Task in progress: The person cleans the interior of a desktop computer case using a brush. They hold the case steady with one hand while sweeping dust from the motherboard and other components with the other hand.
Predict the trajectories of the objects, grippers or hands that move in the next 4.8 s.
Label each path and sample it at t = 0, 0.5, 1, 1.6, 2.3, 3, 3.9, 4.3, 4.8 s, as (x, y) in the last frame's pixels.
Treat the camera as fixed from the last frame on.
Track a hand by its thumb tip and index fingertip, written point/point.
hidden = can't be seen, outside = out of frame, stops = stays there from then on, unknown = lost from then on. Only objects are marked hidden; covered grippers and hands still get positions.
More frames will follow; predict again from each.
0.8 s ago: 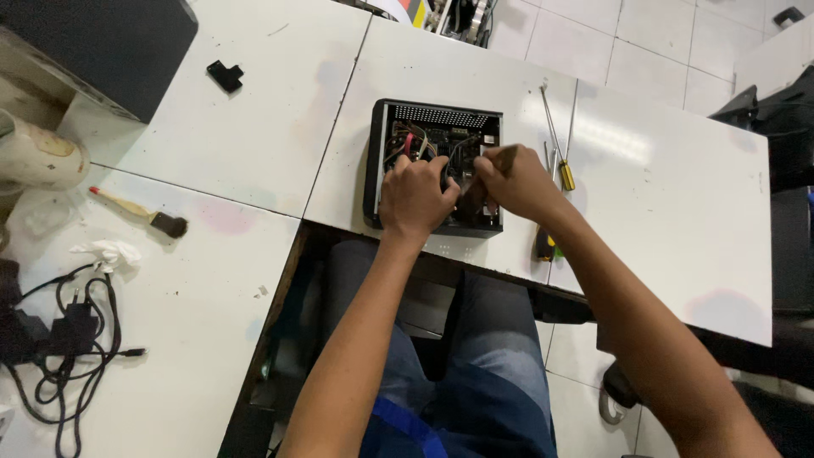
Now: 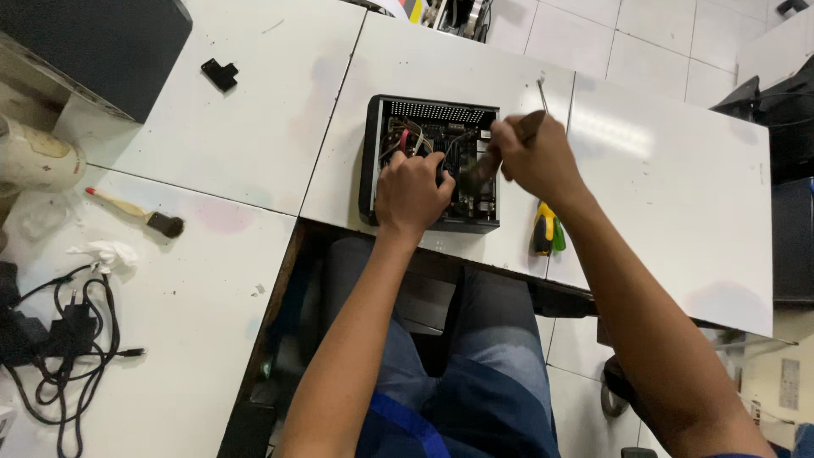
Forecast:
wooden-handled dusting brush: (497, 153) (484, 164) (487, 164) (489, 138) (479, 155) (482, 181) (506, 116) (466, 101) (478, 119)
left hand: (445, 177)/(440, 160) (446, 178)/(440, 160) (443, 181)/(440, 165) (451, 186)/(447, 173) (449, 184)/(447, 172) (451, 184)/(449, 172) (452, 193)/(450, 169) (453, 195)/(456, 174) (453, 192)/(445, 174)
right hand: (490, 126)/(496, 161) (477, 145)/(488, 171) (475, 160)/(485, 171) (500, 117)/(508, 151) (483, 144)/(491, 165) (474, 166)/(478, 188) (514, 95)/(506, 121) (469, 83)/(463, 102) (484, 98)/(475, 117)

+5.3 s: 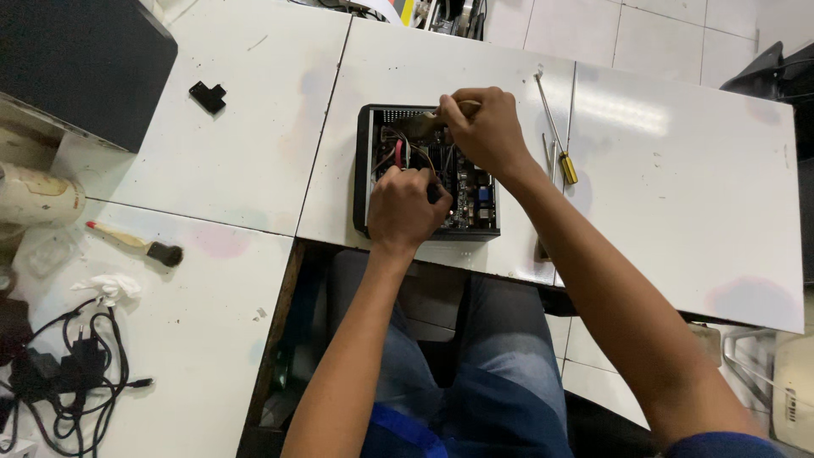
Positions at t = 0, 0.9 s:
wooden-handled dusting brush: (439, 118) (466, 111)
right hand: (442, 98)/(438, 123) (465, 84)/(482, 120)

